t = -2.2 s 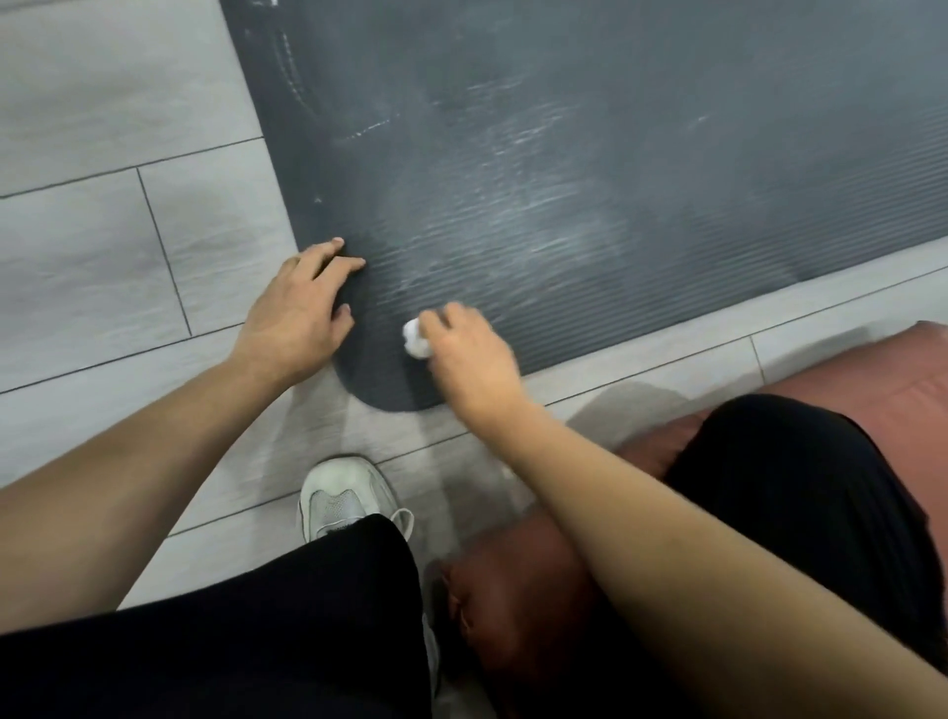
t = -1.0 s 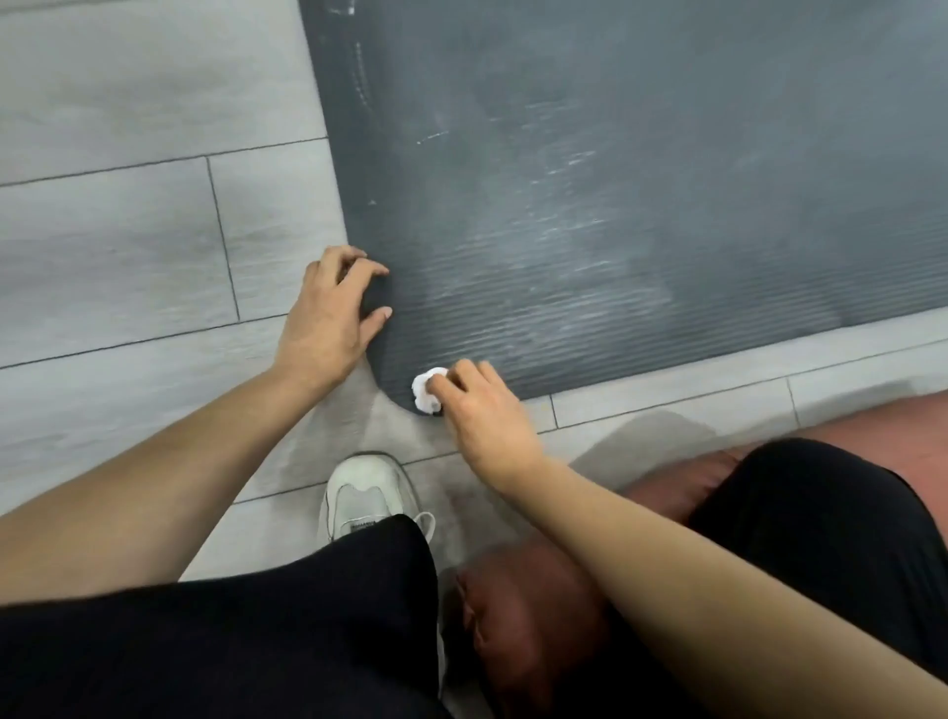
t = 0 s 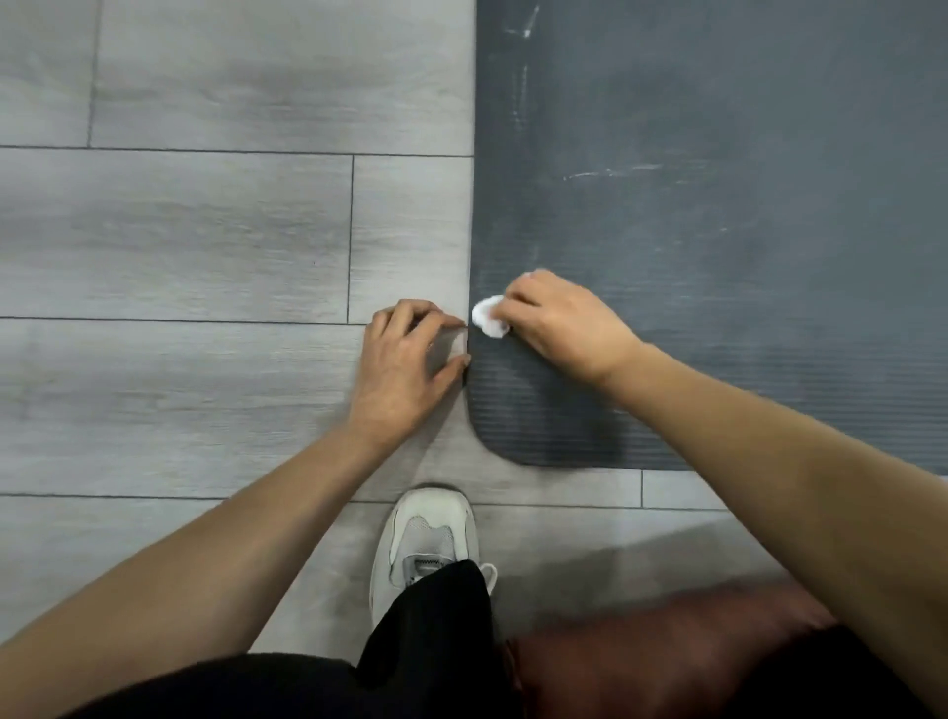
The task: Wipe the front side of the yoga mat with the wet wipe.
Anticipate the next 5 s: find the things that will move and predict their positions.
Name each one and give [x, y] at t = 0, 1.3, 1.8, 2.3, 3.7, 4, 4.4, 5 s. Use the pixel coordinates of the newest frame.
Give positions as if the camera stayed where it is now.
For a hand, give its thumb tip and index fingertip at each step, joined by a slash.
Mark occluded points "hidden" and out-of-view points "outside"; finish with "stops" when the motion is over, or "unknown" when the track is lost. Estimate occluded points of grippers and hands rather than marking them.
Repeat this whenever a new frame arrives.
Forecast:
white wet wipe: [489, 316] [497, 17] [486, 17] outside outside outside [536, 148] [536, 313]
left hand: [462, 356]/[452, 326] [493, 241]/[497, 245] [512, 132]/[509, 97] [515, 133]/[516, 81] [515, 130]/[517, 83] [515, 125]/[514, 78] [508, 119]/[512, 82] [512, 301]/[522, 261]
right hand: [510, 315]/[504, 320] [520, 21]/[506, 19] [507, 13]/[494, 9] outside outside outside [556, 166]/[545, 164] [545, 348]/[541, 338]

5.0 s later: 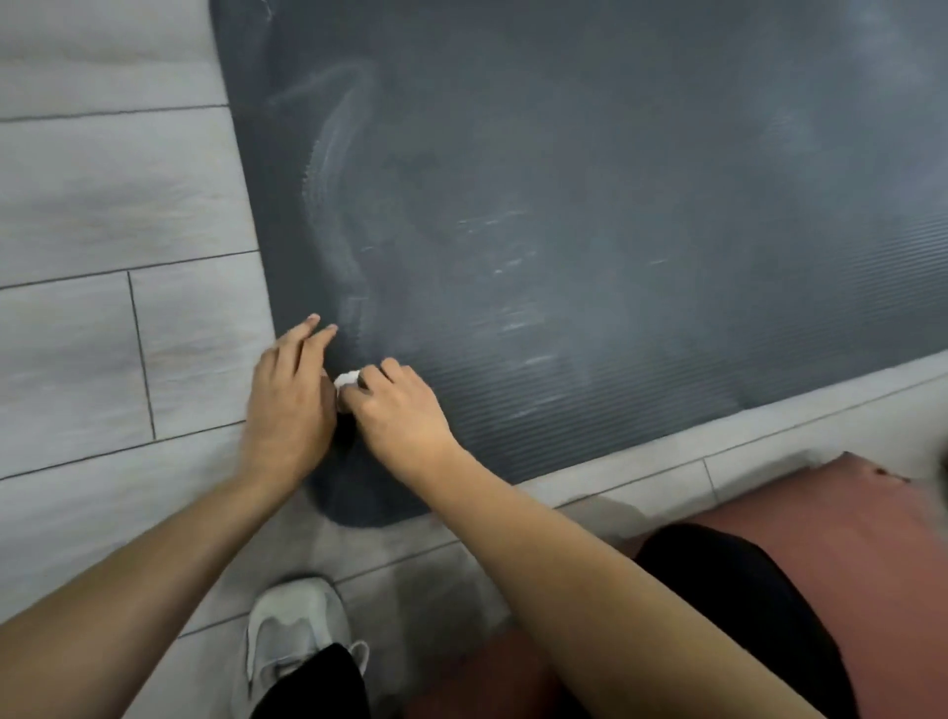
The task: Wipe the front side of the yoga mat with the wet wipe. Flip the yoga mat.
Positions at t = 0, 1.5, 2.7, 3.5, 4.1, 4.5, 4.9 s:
dark gray yoga mat: [607, 215] [645, 209] [767, 203] [745, 201] [874, 176] [741, 164] [533, 212]
white wet wipe: [348, 381] [492, 417] [845, 147] [848, 152] outside outside [462, 63]
left hand: [320, 377]/[325, 337] [326, 380]/[266, 358] [581, 239]/[535, 236] [688, 100]/[662, 104] outside outside outside
right hand: [365, 411]/[359, 403] [494, 431]/[501, 418] [837, 143]/[829, 149] [825, 148]/[834, 117] [947, 39]/outside outside [436, 38]/outside

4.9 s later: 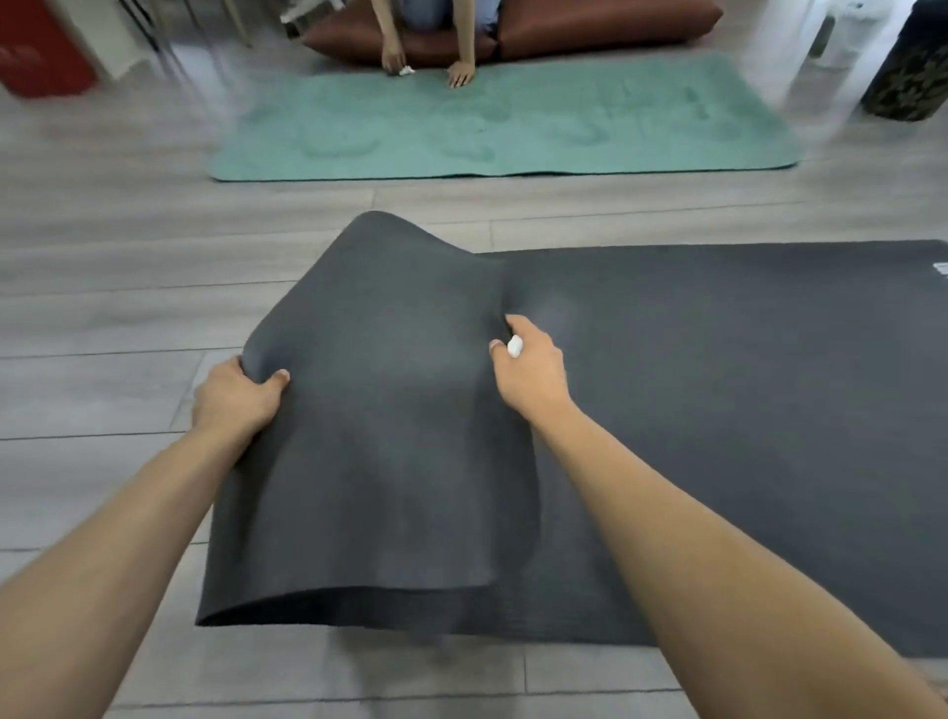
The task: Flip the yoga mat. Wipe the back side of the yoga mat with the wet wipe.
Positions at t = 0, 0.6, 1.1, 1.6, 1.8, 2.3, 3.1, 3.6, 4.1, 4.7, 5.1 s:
dark gray yoga mat: [592, 415] [648, 439] [739, 435] [761, 402] [739, 427] [778, 428] [817, 419] stops
white wet wipe: [514, 345] [727, 332] outside outside outside outside outside outside [892, 251] [916, 259] [923, 266]
left hand: [292, 368]/[267, 375] [483, 427]/[454, 404] [698, 416]/[665, 366] [894, 465]/[863, 414] [882, 504]/[859, 442] [908, 477]/[865, 437] [918, 340]/[896, 315] [897, 335]/[879, 306] stops
right hand: [499, 338]/[507, 315] [715, 340]/[711, 317] outside outside outside outside outside outside [905, 262]/[893, 260] [915, 275]/[902, 268] [941, 280]/[930, 269]

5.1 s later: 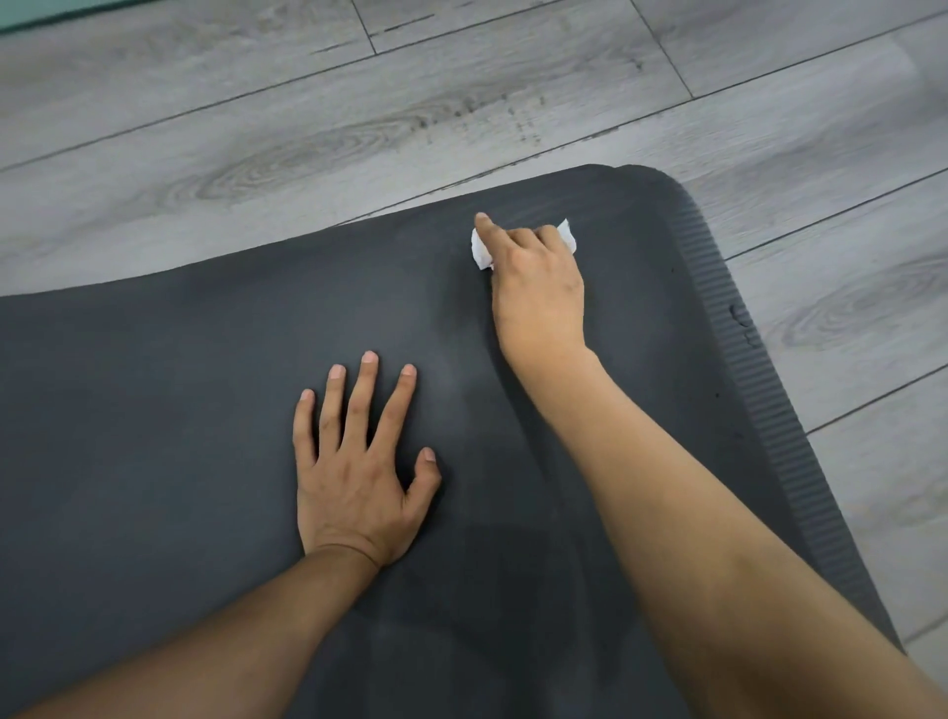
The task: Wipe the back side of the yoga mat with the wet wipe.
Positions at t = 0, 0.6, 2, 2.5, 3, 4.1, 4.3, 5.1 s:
white wet wipe: [484, 249] [536, 242] [632, 249] [473, 347] [564, 341] [707, 400] stops
left hand: [420, 447]/[399, 370] [420, 448]/[399, 371] [421, 444]/[401, 368] [421, 445]/[399, 368] [420, 445]/[399, 368] [423, 443]/[403, 367] [425, 444]/[404, 371] [480, 629]/[455, 545]
right hand: [519, 275]/[496, 256] [557, 265]/[536, 251] [665, 251]/[648, 243] [485, 376]/[485, 356] [574, 368]/[565, 352] [733, 435]/[718, 412] [737, 437]/[726, 411] [717, 428]/[704, 407]

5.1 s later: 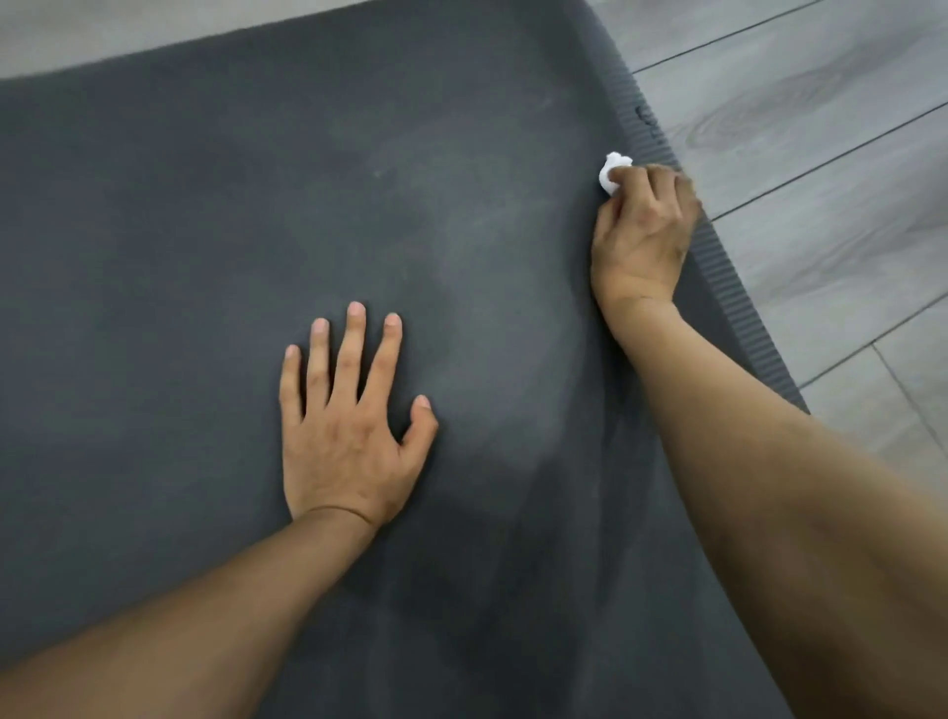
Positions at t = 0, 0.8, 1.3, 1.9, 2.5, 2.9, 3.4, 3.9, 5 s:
white wet wipe: [613, 172] [489, 270] [535, 290] [493, 357] [503, 412] [733, 344] [730, 345] [583, 422] [763, 496]
left hand: [411, 398]/[381, 322] [415, 399]/[380, 320] [414, 397]/[379, 319] [414, 396]/[379, 317] [414, 396]/[380, 319] [414, 394]/[382, 319] [479, 627]/[463, 531] stops
right hand: [622, 198]/[610, 185] [480, 313]/[458, 297] [519, 333]/[500, 312] [484, 396]/[461, 384] [491, 458]/[469, 442] [736, 377]/[716, 358] [733, 370]/[711, 354] [598, 457]/[579, 447] [748, 526]/[726, 504]

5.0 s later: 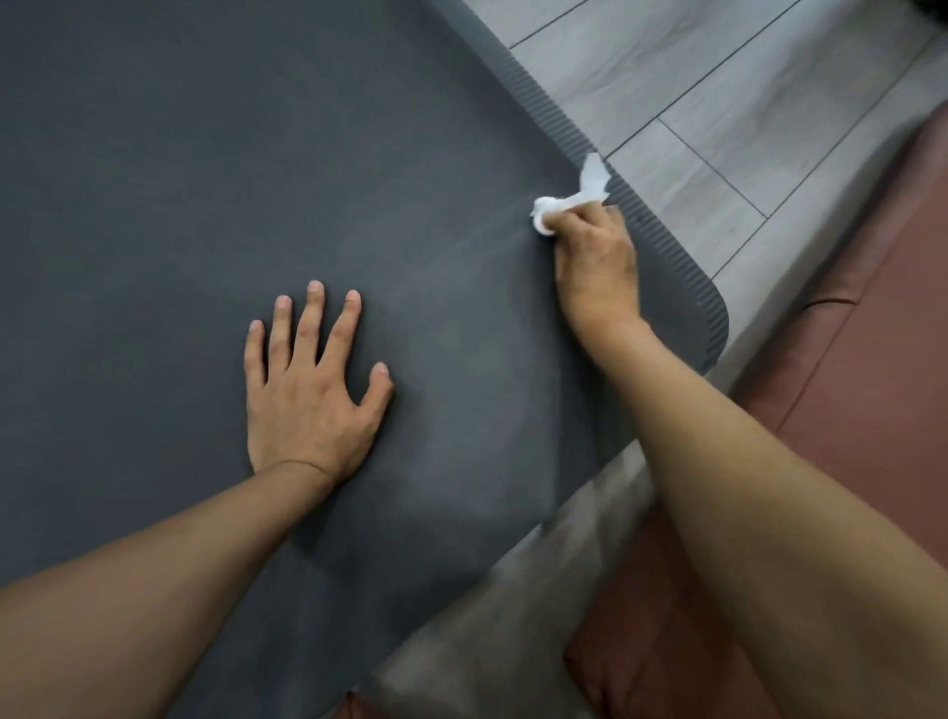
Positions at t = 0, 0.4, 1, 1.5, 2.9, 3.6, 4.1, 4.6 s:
white wet wipe: [566, 202] [460, 284] [501, 327] [538, 351] [503, 90] outside [463, 40] [485, 78]
left hand: [376, 364]/[344, 295] [376, 364]/[344, 295] [378, 363]/[346, 295] [378, 364]/[345, 296] [301, 185]/[267, 130] [304, 202]/[272, 138] [302, 195]/[270, 137] [100, 177]/[63, 136]
right hand: [564, 232]/[547, 224] [453, 324]/[434, 317] [498, 366]/[477, 362] [521, 412]/[506, 403] [506, 116]/[495, 108] outside [467, 74]/[451, 64] [474, 109]/[467, 96]

